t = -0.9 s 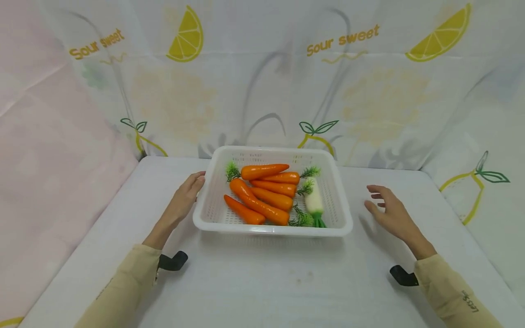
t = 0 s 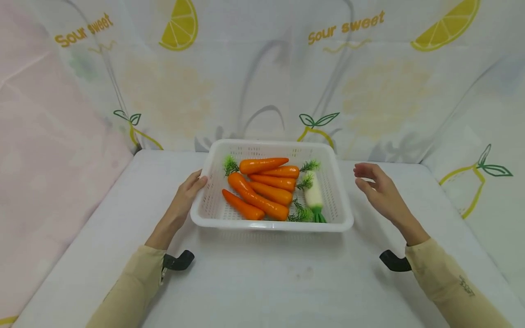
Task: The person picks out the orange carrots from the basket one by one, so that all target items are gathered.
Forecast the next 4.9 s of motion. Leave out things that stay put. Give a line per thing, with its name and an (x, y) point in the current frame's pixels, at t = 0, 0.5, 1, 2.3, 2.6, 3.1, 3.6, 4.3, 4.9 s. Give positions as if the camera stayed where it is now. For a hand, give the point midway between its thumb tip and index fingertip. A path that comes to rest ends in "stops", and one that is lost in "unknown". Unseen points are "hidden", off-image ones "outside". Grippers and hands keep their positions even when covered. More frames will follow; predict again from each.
right hand: (352, 174) (340, 171) (319, 173) (279, 197) (274, 199) (264, 204) (257, 206) (260, 208) (261, 210)

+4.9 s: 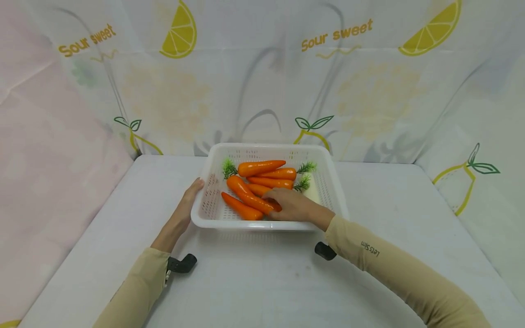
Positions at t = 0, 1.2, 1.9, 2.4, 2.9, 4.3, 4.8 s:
orange carrot with green leaves: (264, 206) (266, 186) (278, 163) (297, 152) (312, 150) (346, 147) (353, 150)
right hand: (260, 210) (264, 190) (277, 166) (294, 155) (309, 153) (345, 147) (351, 150)

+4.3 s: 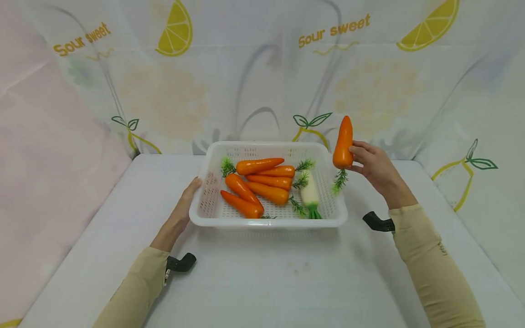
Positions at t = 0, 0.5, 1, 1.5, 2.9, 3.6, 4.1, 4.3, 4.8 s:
orange carrot with green leaves: (344, 144) (351, 149) (354, 156) (345, 173) (342, 188) stops
right hand: (343, 144) (349, 148) (354, 157) (345, 170) (336, 181) (337, 180) (339, 179) (341, 178) (344, 166)

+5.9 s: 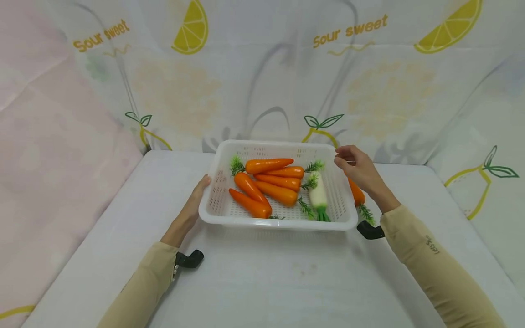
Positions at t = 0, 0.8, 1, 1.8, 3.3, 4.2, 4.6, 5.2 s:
left hand: (207, 173) (207, 173) (208, 173) (207, 173) (207, 173) (216, 161) stops
right hand: (332, 155) (315, 163) (309, 166) (282, 182) (253, 204) (255, 212) (257, 211) (257, 203)

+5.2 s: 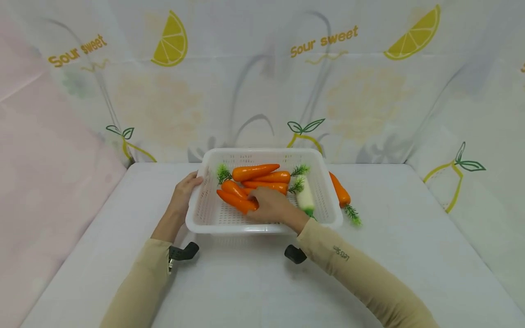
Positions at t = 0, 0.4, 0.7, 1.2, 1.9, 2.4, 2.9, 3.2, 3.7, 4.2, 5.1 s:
orange carrot with green leaves: (239, 202) (244, 191) (253, 179) (270, 167) (293, 161) (307, 158) (321, 158) (330, 159) (342, 158) (352, 167) (357, 182)
right hand: (244, 210) (248, 198) (256, 188) (271, 174) (293, 168) (308, 163) (323, 162) (332, 164) (344, 163) (355, 171) (360, 184)

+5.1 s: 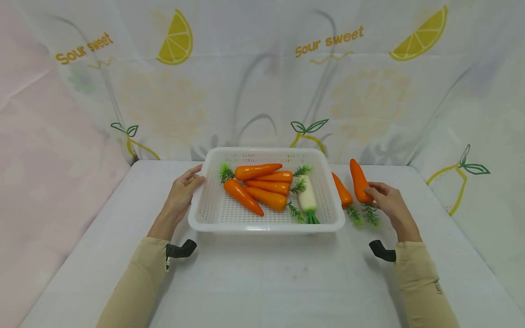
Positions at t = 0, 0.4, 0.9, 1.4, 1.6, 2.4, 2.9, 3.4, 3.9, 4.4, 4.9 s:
orange carrot with green leaves: (360, 183) (359, 189) (353, 191) (354, 192) (353, 193) (358, 200) stops
right hand: (363, 185) (361, 189) (355, 191) (355, 192) (357, 192) (366, 190) (365, 178) (355, 172) (341, 170) (330, 169) (312, 174)

